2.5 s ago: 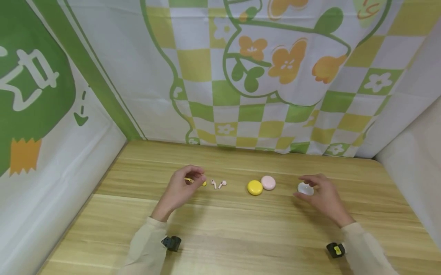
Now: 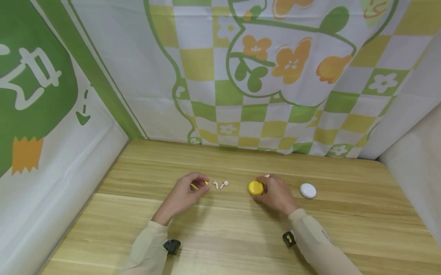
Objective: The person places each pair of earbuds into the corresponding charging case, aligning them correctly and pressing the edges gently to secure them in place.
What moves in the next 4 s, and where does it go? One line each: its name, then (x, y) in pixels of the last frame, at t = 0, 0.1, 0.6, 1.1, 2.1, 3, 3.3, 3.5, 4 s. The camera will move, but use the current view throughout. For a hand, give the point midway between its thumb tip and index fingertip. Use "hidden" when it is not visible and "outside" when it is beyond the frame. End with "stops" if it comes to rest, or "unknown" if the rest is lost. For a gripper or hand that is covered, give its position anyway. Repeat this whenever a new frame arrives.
yellow charging case: (256, 188) (256, 189) (256, 190) (256, 191) (257, 190) (252, 195) (251, 194) (250, 197) (251, 199)
left hand: (204, 183) (204, 183) (204, 183) (205, 183) (229, 186) (241, 196) stops
right hand: (248, 188) (248, 189) (248, 191) (248, 191) (249, 192) (244, 196) (246, 195) (248, 193) (248, 198)

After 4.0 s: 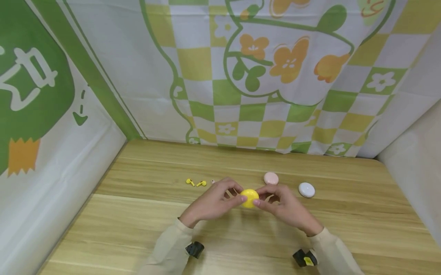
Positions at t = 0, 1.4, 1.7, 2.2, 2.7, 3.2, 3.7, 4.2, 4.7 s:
yellow charging case: (249, 199) (252, 188) (252, 188) (255, 186) stops
left hand: (239, 194) (242, 182) (240, 181) (233, 175) (206, 170) (190, 173) (187, 177) (188, 180) (186, 181)
right hand: (246, 197) (249, 191) (249, 191) (251, 188) (255, 188) stops

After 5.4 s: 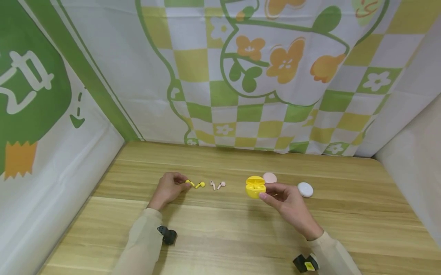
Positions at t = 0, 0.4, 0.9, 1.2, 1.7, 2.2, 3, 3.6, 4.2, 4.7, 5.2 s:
yellow earbud: (189, 182) (197, 178) (215, 177) (226, 178) (239, 181) (242, 182) (244, 183) (246, 185) (247, 187) stops
left hand: (184, 181) (191, 177) (209, 176) (220, 178) (233, 181) (237, 182) (239, 183) (239, 184) (232, 181) (208, 173) (197, 177)

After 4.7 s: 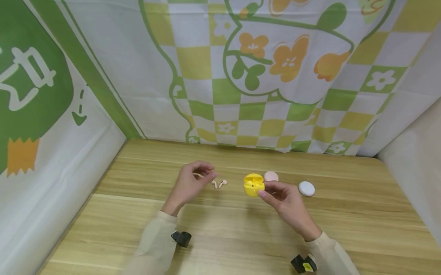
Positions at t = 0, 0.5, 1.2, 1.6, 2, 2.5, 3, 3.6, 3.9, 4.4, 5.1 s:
yellow earbud: (202, 184) (202, 184) (204, 183) (205, 182) (204, 183) (203, 183) (210, 174) (228, 171) (238, 173) (247, 178) (252, 184)
left hand: (210, 171) (199, 175) (198, 183) (199, 182) (199, 182) (198, 184) (206, 176) (224, 174) (234, 176) (242, 179) (245, 183)

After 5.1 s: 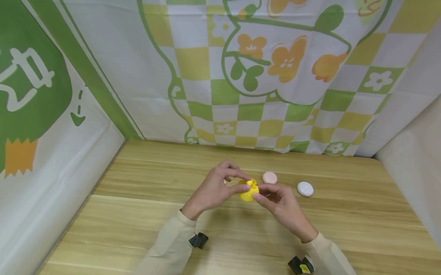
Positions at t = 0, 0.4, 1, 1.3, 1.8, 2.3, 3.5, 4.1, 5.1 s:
yellow charging case: (249, 192) (249, 192) (248, 189) (249, 188) (249, 189) (251, 189) (251, 192) (259, 195) (316, 188)
left hand: (244, 184) (244, 185) (238, 179) (236, 177) (238, 181) (240, 184) (241, 190) (226, 177) (197, 169)
right hand: (245, 191) (245, 191) (246, 190) (246, 190) (247, 191) (248, 190) (244, 192) (251, 195) (305, 188)

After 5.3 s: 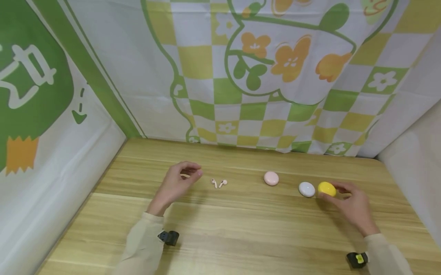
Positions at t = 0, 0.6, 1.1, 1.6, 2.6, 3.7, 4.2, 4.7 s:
pink charging case: (271, 178) (271, 178) (271, 178) (271, 178) (271, 178) (266, 180) (258, 186) (253, 190)
left hand: (196, 169) (191, 171) (191, 172) (192, 172) (196, 173) (217, 180) (237, 187) (243, 193)
right hand: (316, 188) (320, 190) (321, 190) (309, 183) (266, 176) (258, 181) (250, 187) (246, 191)

